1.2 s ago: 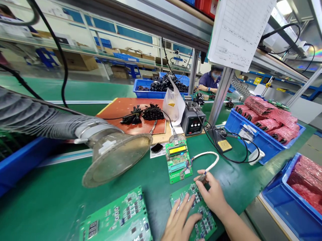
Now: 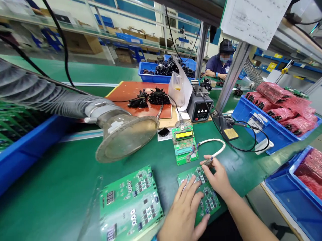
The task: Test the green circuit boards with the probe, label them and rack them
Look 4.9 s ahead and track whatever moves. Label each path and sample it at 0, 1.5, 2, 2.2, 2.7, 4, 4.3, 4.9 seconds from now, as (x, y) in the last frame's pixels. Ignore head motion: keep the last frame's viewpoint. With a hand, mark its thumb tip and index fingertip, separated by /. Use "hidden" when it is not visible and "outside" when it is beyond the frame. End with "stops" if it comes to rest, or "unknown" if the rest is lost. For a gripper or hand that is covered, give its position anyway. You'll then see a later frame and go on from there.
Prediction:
test probe with white cable: (207, 162) (220, 182) (222, 182) (221, 182) (222, 183) (221, 180) (227, 175) (226, 174)
green circuit board: (198, 194) (199, 192) (200, 193) (200, 193) (200, 195) (201, 193) (200, 194) (135, 208)
left hand: (202, 212)/(206, 199) (210, 213)/(208, 198) (211, 215)/(207, 200) (212, 216)/(208, 200) (214, 221)/(208, 201) (212, 231)/(198, 173) (201, 231)/(200, 171) (164, 239)/(160, 176)
right hand: (204, 166)/(203, 159) (215, 186)/(214, 181) (217, 187)/(215, 179) (217, 187)/(215, 179) (217, 188)/(215, 182) (216, 186)/(215, 179) (223, 176)/(224, 165) (224, 175)/(225, 166)

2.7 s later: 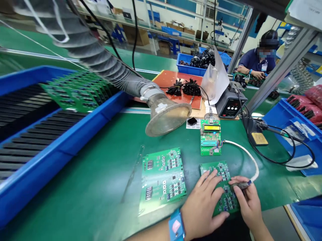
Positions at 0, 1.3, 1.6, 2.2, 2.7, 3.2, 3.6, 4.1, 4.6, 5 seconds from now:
test probe with white cable: (242, 185) (241, 181) (249, 179) (248, 177) (252, 179) (249, 178) (249, 183) (240, 159) (235, 158) (232, 158)
green circuit board: (219, 188) (220, 186) (219, 187) (166, 177) (163, 181) stops
green circuit board: hidden hidden hidden (221, 188) (229, 186) (226, 188) (223, 186) (221, 185) stops
left hand: (230, 218)/(225, 196) (226, 225)/(219, 167) (215, 221)/(222, 166) (184, 212)/(189, 158) (232, 223)/(237, 167) (225, 240)/(220, 174) (220, 191)/(219, 164) (225, 207)/(231, 204) stops
right hand: (236, 188)/(235, 181) (235, 185)/(236, 178) (246, 178)/(247, 168) (246, 177)/(248, 169) (250, 178)/(250, 170) (246, 178)/(246, 168) (244, 182)/(245, 173) (236, 161)/(236, 153) (230, 160)/(230, 153) (228, 161)/(226, 154)

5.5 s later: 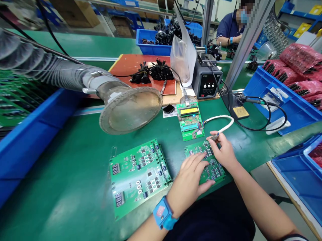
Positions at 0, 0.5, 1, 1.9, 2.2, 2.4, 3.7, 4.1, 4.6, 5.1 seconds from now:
test probe with white cable: (214, 137) (214, 138) (215, 137) (215, 138) (226, 147) (227, 152) (224, 154) stops
left hand: (211, 182)/(210, 167) (212, 182)/(207, 173) (212, 181)/(208, 172) (211, 181)/(211, 169) (211, 180)/(211, 169) (211, 179)/(211, 169) (211, 180)/(211, 169) (211, 180)/(210, 168) (213, 184)/(210, 167) (213, 190)/(208, 148)
right hand: (211, 141)/(209, 135) (211, 141)/(210, 135) (211, 141)/(210, 135) (211, 141)/(210, 135) (220, 149)/(220, 140) (222, 157)/(221, 148) (220, 158)/(219, 151) stops

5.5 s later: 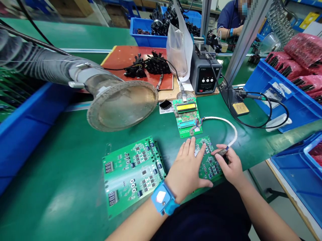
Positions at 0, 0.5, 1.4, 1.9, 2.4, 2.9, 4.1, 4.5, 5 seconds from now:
test probe with white cable: (222, 152) (217, 135) (210, 135) (212, 135) (212, 134) (212, 134) (223, 152) (221, 155) (220, 155)
green circuit board: (202, 162) (179, 165) (131, 176) stops
left hand: (210, 187)/(205, 145) (183, 188)/(185, 144) (205, 181)/(210, 164) (205, 181)/(210, 175) (205, 181)/(208, 177) (205, 182)/(200, 180) (205, 182)/(204, 164) unknown
right hand: (217, 156)/(216, 148) (212, 139)/(213, 132) (206, 139)/(205, 134) (207, 138)/(207, 133) (207, 138)/(207, 133) (207, 138)/(207, 133) (217, 154)/(217, 146) (215, 158)/(215, 151) (215, 158)/(214, 152)

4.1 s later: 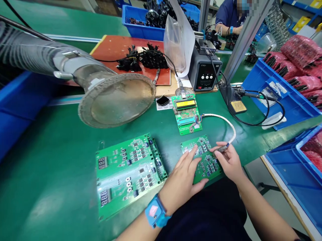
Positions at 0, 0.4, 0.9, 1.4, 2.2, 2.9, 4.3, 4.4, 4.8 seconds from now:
test probe with white cable: (222, 149) (220, 152) (219, 152) (218, 152) (218, 151) (218, 151) (219, 148) (217, 147) (205, 128)
green circuit board: (201, 159) (201, 160) (200, 160) (200, 160) (199, 160) (199, 160) (122, 174) stops
green circuit board: hidden hidden hidden hidden hidden hidden (203, 160) (197, 159) (194, 153)
right hand: (216, 151)/(215, 144) (214, 155)/(213, 148) (214, 155)/(213, 149) (214, 155)/(213, 149) (214, 154)/(212, 148) (214, 154)/(212, 148) (221, 147)/(220, 143) (215, 145)/(215, 141) (201, 132)/(201, 127)

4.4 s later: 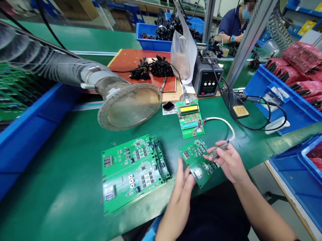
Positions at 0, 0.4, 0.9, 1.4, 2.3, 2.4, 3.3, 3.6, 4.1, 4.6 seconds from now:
test probe with white cable: (219, 151) (209, 132) (207, 132) (205, 133) (206, 133) (206, 133) (206, 134) (208, 133) (216, 148) (214, 150)
left hand: (193, 179)/(184, 158) (205, 178)/(206, 163) (200, 176)/(210, 168) (201, 175)/(208, 165) (202, 175)/(207, 169) (202, 175)/(206, 170) (203, 174)/(205, 167) stops
right hand: (217, 148)/(218, 144) (204, 135)/(205, 131) (202, 136)/(202, 132) (201, 136)/(200, 134) (202, 137)/(201, 134) (202, 137)/(201, 134) (202, 137)/(201, 134) (204, 138)/(203, 134) (211, 153)/(210, 147) (209, 154)/(208, 151)

